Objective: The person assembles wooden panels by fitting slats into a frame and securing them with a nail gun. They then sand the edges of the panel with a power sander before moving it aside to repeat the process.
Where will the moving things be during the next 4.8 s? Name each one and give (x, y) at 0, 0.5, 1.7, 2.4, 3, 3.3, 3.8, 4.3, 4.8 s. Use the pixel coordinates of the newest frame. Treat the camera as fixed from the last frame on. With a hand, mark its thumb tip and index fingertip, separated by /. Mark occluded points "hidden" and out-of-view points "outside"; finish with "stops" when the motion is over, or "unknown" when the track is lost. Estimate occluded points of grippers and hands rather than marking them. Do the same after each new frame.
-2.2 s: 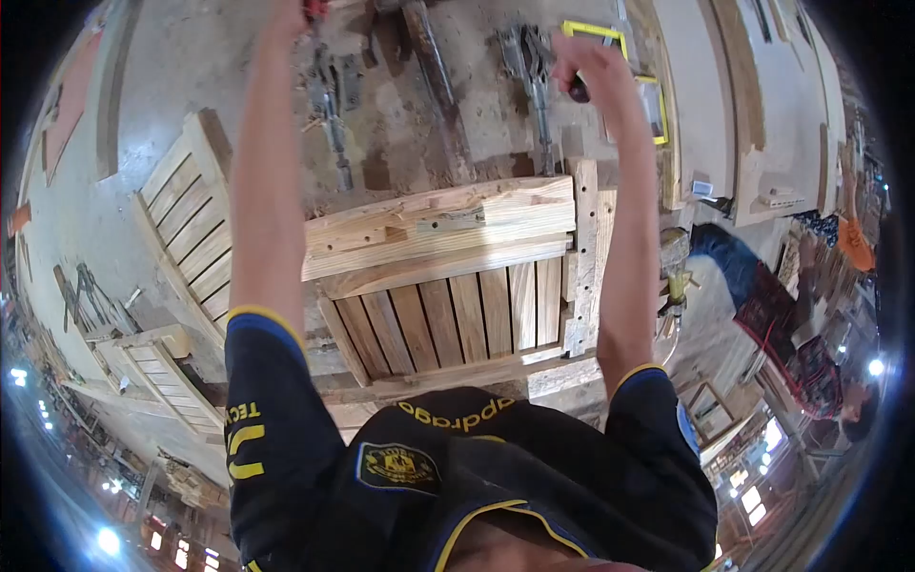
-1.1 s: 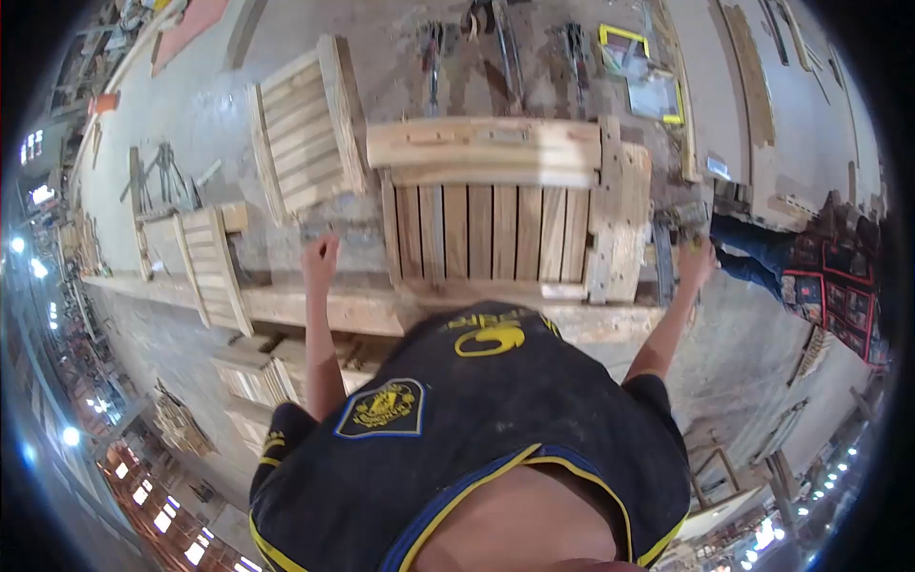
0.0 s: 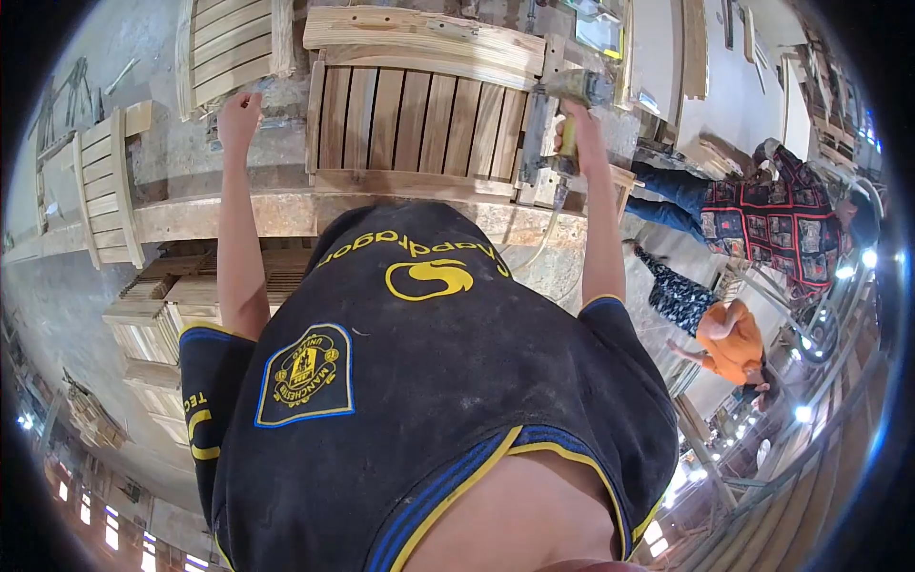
pneumatic nail gun: (562, 114) (546, 111) (532, 102) (485, 90) (408, 68) (395, 66) (333, 64) (323, 197) (319, 200)
left hand: (259, 93)/(256, 102) (254, 94)/(255, 99) (247, 93)/(250, 98) (247, 94)/(247, 94) (255, 90)/(253, 95) (250, 90)/(247, 95) (239, 94)/(239, 94) (243, 89)/(246, 96) (245, 89)/(246, 95)
right hand: (569, 105)/(565, 117) (542, 101)/(547, 117) (532, 105)/(537, 112) (487, 98)/(491, 103) (418, 72)/(426, 77) (406, 71)/(415, 77) (355, 68)/(365, 73) (357, 209)/(359, 183) (353, 212)/(355, 187)

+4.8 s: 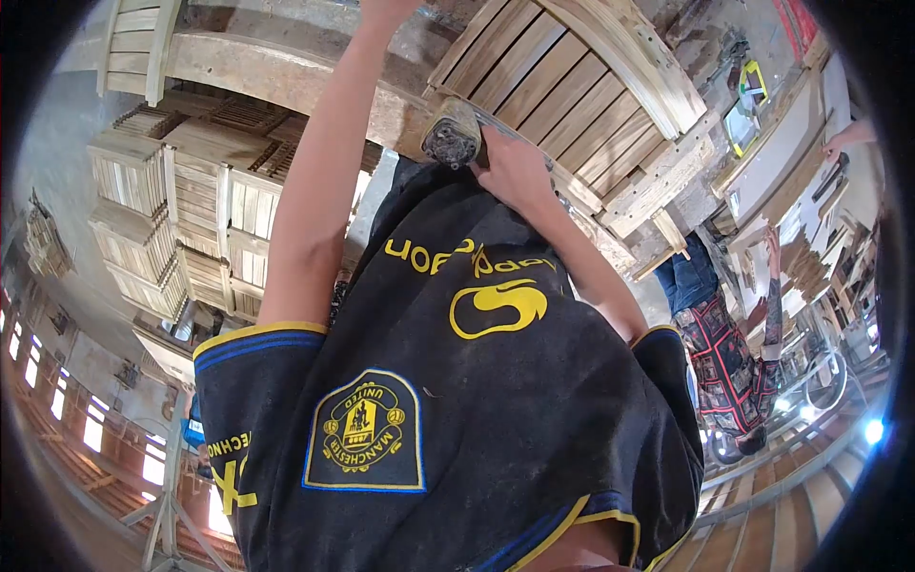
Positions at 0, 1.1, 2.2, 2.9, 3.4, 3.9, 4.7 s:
pneumatic nail gun: (453, 136) (542, 199) (582, 226) (646, 246) (655, 236) (649, 248) (649, 248)
right hand: (476, 164)/(491, 139) (564, 236)/(573, 205) (593, 257)/(610, 236) (663, 262)/(659, 263) (687, 235)/(684, 231) (728, 101)/(713, 84) (630, 64)/(672, 71)

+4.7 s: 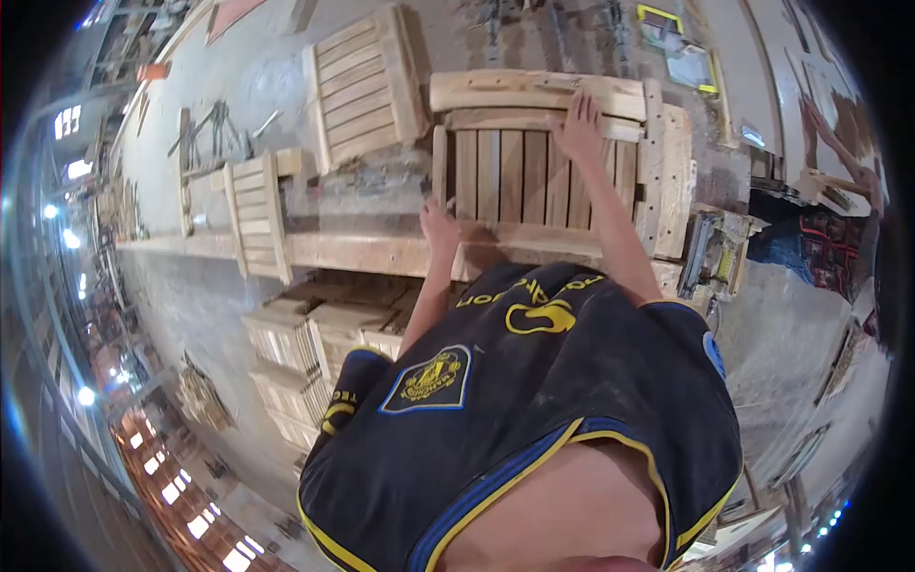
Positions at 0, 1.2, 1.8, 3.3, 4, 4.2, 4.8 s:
slatted wooden panel: (532, 176) (416, 162) (255, 234) (252, 227) stops
left hand: (445, 216)/(433, 198) (298, 219)/(309, 218) (254, 279)/(265, 283) (290, 278)/(281, 283) (290, 276)/(284, 284) (290, 278)/(294, 286) (294, 275)/(299, 278)
right hand: (550, 116)/(580, 91) (527, 172)/(532, 171) (244, 184)/(256, 165) (268, 148)/(263, 149) (269, 144)/(265, 143) (279, 149)/(277, 145) (274, 150)/(274, 145)

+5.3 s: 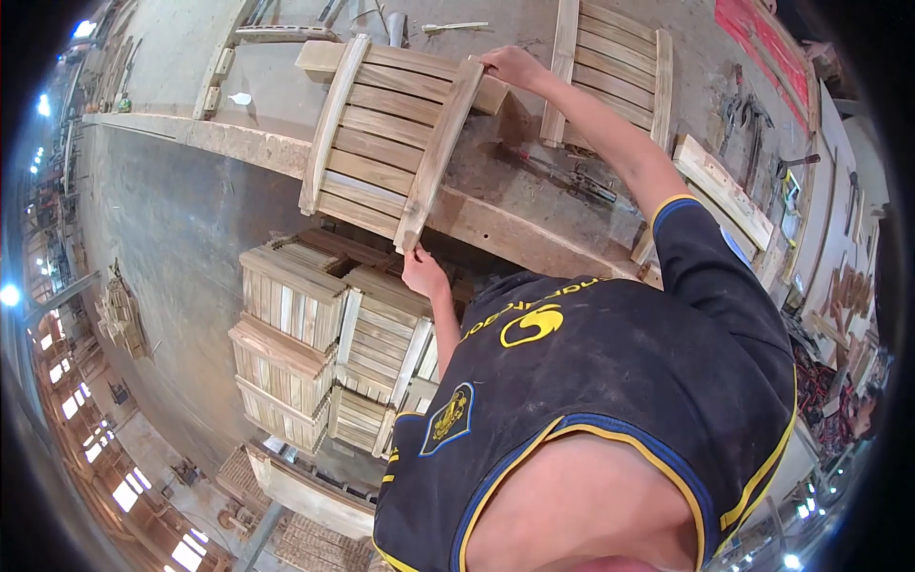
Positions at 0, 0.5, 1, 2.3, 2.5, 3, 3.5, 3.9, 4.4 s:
slatted wooden panel: (610, 74) (610, 74) (610, 74) (679, 180) (713, 244) (698, 257) stops
left hand: (417, 244)/(419, 249) (417, 245)/(421, 248) (419, 247)/(422, 255) (626, 226)/(625, 200) (686, 229)/(669, 223) (689, 228)/(666, 222) (650, 247)/(653, 222) (653, 232)/(646, 214) (497, 125)/(518, 126)
right hand: (486, 68)/(484, 64) (488, 69)/(486, 64) (500, 66)/(505, 62) (680, 300)/(676, 291) (717, 333)/(722, 324) (714, 315)/(719, 312) (713, 305)/(717, 309) stops

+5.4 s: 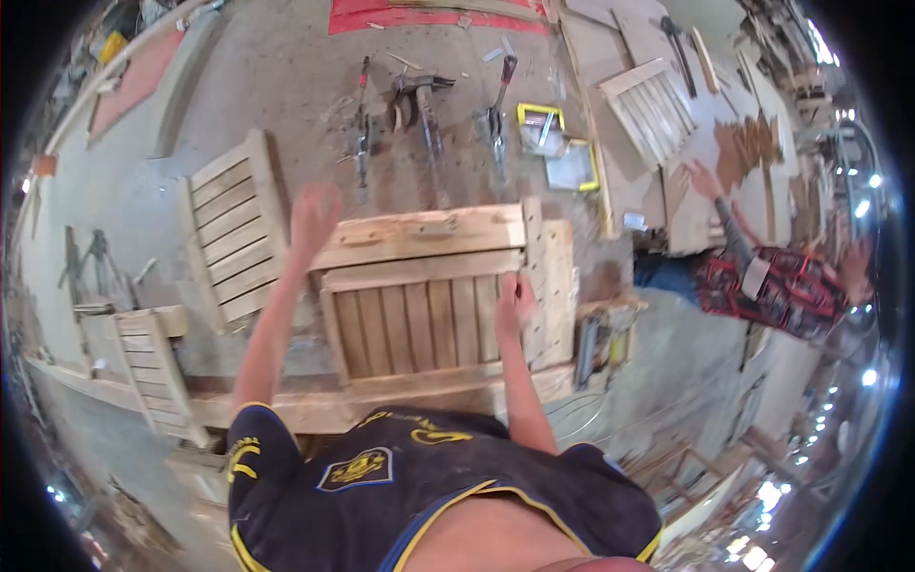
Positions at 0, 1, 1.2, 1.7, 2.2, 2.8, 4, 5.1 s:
pneumatic nail gun: (605, 336) (605, 336) (605, 336) (602, 340) (555, 319) (535, 300) (536, 326) (528, 326)
red-handled toggle clamp: (362, 126) (361, 141) stops
dark-handled toggle clamp: (496, 122) (495, 137) (496, 145) stops
left hand: (335, 198)/(332, 190) (350, 144)/(363, 166) (351, 178)/(353, 193) (294, 329)/(291, 335) (287, 324)/(284, 327) (288, 323)/(283, 324) (294, 327)/(290, 327) (281, 331)/(285, 335)
right hand: (509, 275)/(509, 284) (493, 162)/(500, 172) (556, 201)/(563, 202) (607, 337)/(611, 330) (556, 321)/(558, 323) (526, 303)/(530, 309) (541, 327)/(543, 333) (518, 58)/(505, 62)

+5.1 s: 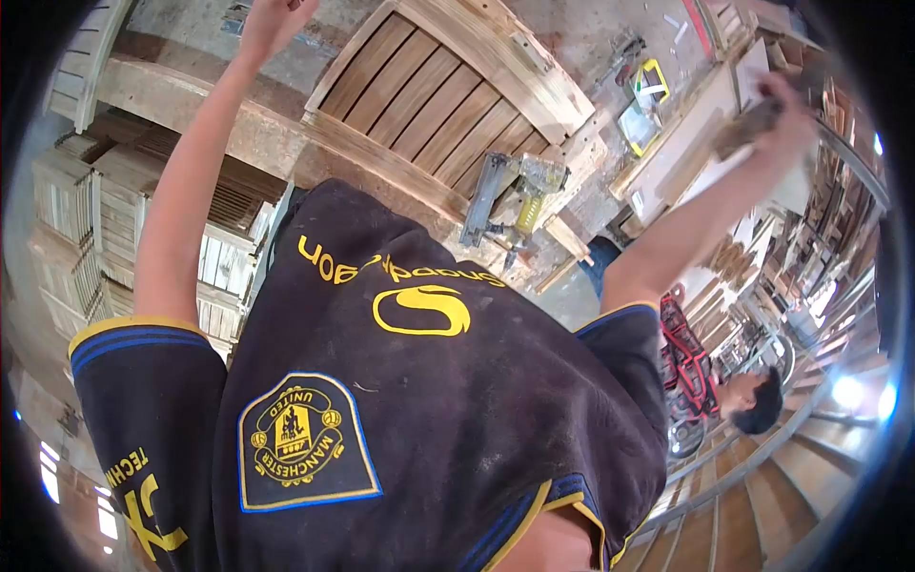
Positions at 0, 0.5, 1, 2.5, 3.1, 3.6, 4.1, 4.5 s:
pneumatic nail gun: (515, 193) (515, 193) (515, 193) (504, 173) (506, 171) stops
bundle of nail strips: (758, 122) (565, 100) (323, 39) hidden hidden hidden hidden hidden
right hand: (772, 81)/(763, 71) (553, 120)/(570, 123) (522, 102)/(525, 108) (522, 186)/(532, 171) (519, 181)/(543, 167) (518, 183)/(537, 174) (520, 179)/(541, 164) (517, 182)/(533, 164)

